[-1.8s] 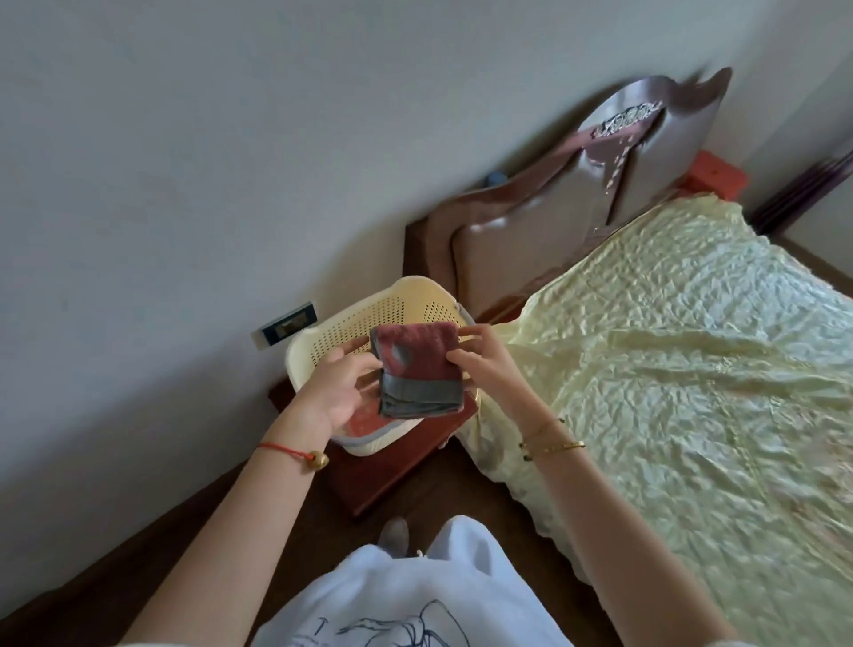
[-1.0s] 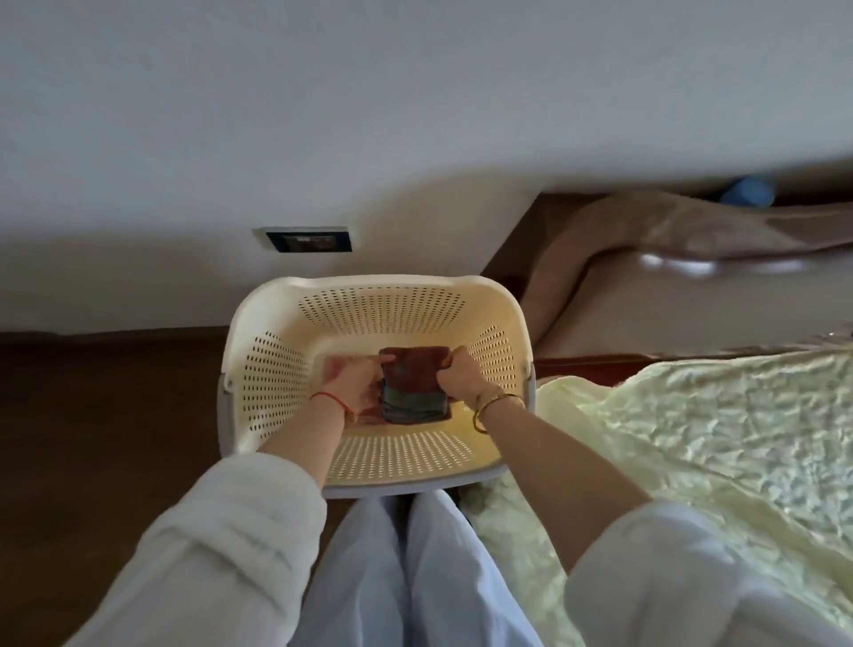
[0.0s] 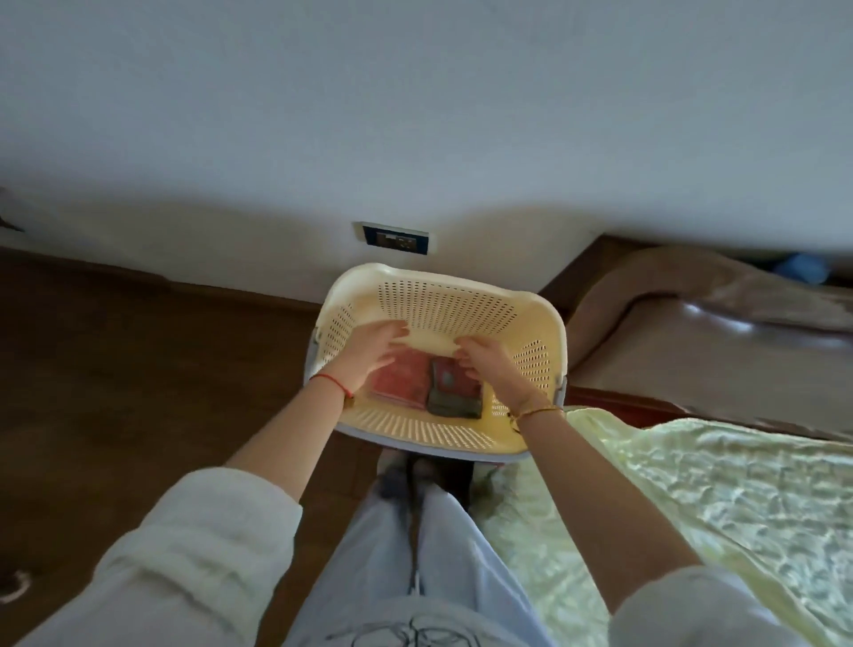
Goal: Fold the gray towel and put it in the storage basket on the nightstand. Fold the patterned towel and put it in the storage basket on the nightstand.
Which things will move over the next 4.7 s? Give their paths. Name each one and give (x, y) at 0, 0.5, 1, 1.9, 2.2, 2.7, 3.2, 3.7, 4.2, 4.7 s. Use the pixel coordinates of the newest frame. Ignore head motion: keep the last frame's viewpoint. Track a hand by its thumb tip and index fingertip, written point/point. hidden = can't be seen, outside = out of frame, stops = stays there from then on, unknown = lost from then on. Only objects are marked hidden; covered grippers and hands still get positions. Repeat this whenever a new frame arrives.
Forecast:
left hand: (405, 332)/(410, 327) (170, 496)/(182, 449) outside outside outside outside outside outside outside outside
right hand: (460, 343)/(453, 346) (312, 390)/(293, 392) outside outside outside outside outside outside outside outside

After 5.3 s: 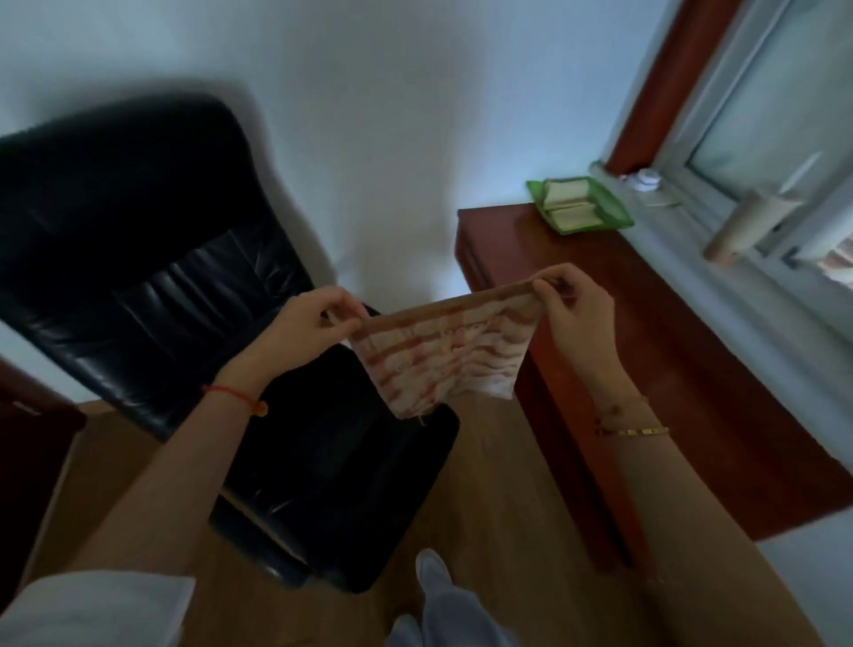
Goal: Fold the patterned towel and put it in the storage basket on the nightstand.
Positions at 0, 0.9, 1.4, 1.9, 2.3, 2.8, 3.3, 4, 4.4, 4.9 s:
plaid patterned towel: (449, 350) (769, 438) (760, 362) (722, 376) (674, 405) (657, 415) (642, 418) (664, 387) (737, 329) (763, 357)
left hand: (357, 324)/(366, 322) (703, 261)/(715, 260) (730, 238)/(749, 236) (668, 295)/(678, 294) (591, 397)/(605, 397) (573, 419)/(582, 418) (567, 422)/(555, 415) (589, 371)/(583, 369) (662, 295)/(668, 289) (697, 291)/(699, 286)
right hand: (540, 284)/(534, 285) outside outside (831, 373)/(824, 371) (727, 490)/(720, 482) (704, 491)/(700, 494) (628, 356)/(621, 357) (693, 329)/(689, 325) (843, 341)/(818, 335) outside

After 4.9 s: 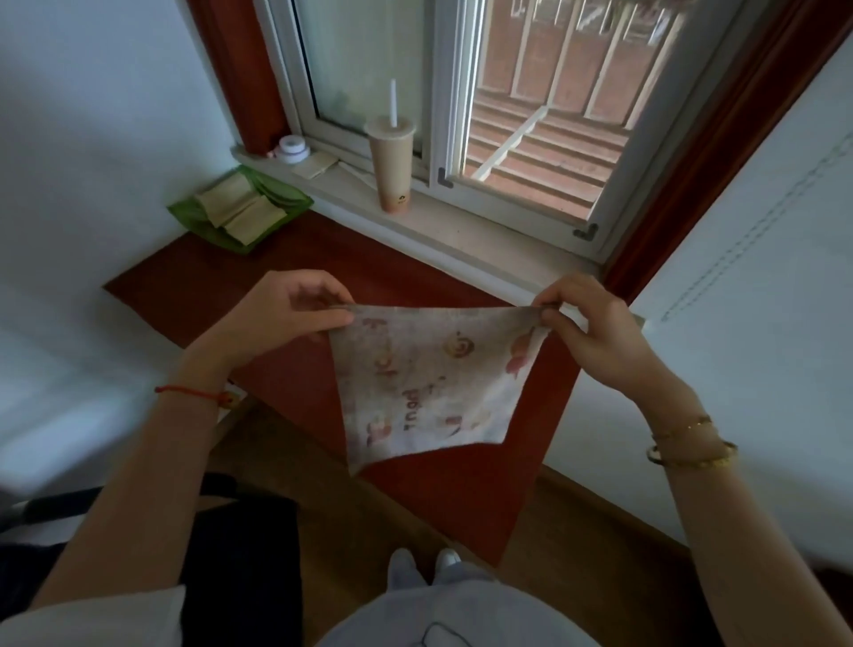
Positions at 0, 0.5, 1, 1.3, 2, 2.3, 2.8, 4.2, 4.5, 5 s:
plaid patterned towel: (429, 380) (452, 395) (448, 415) (448, 417) (438, 426) (436, 393) (431, 322) (441, 390) (443, 379) (443, 402)
left hand: (348, 317)/(349, 308) (395, 351)/(398, 346) (386, 448)/(392, 440) (385, 446)/(385, 440) (392, 445)/(374, 431) (382, 392)/(381, 378) (397, 315)/(403, 296) (395, 344)/(404, 329) (416, 346)/(421, 335) (411, 435)/(422, 422)
right hand: (549, 311)/(537, 310) (523, 342)/(511, 344) (513, 445)/(505, 438) (502, 432)/(500, 436) (400, 383)/(398, 382) (419, 342)/(420, 340) (478, 306)/(474, 288) (486, 350)/(481, 335) (481, 343)/(476, 333) (480, 435)/(471, 428)

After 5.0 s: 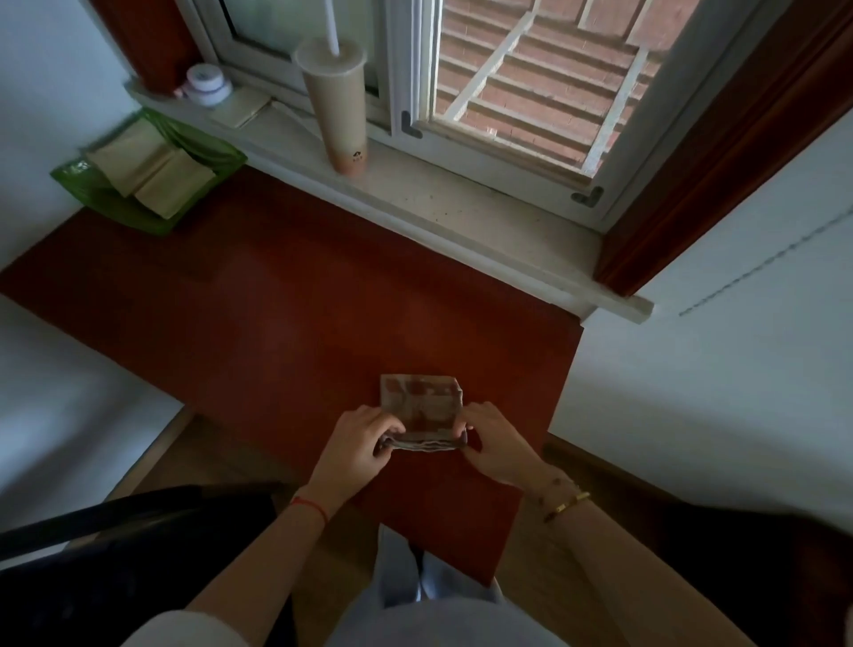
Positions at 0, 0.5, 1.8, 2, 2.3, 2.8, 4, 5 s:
plaid patterned towel: (422, 411) (421, 414) (572, 583) outside outside outside outside outside
left hand: (387, 452)/(400, 437) (392, 391)/(388, 367) (539, 546)/(539, 515) outside outside outside outside outside
right hand: (466, 446)/(456, 439) (464, 393)/(447, 375) (649, 595)/(642, 580) outside outside outside outside outside

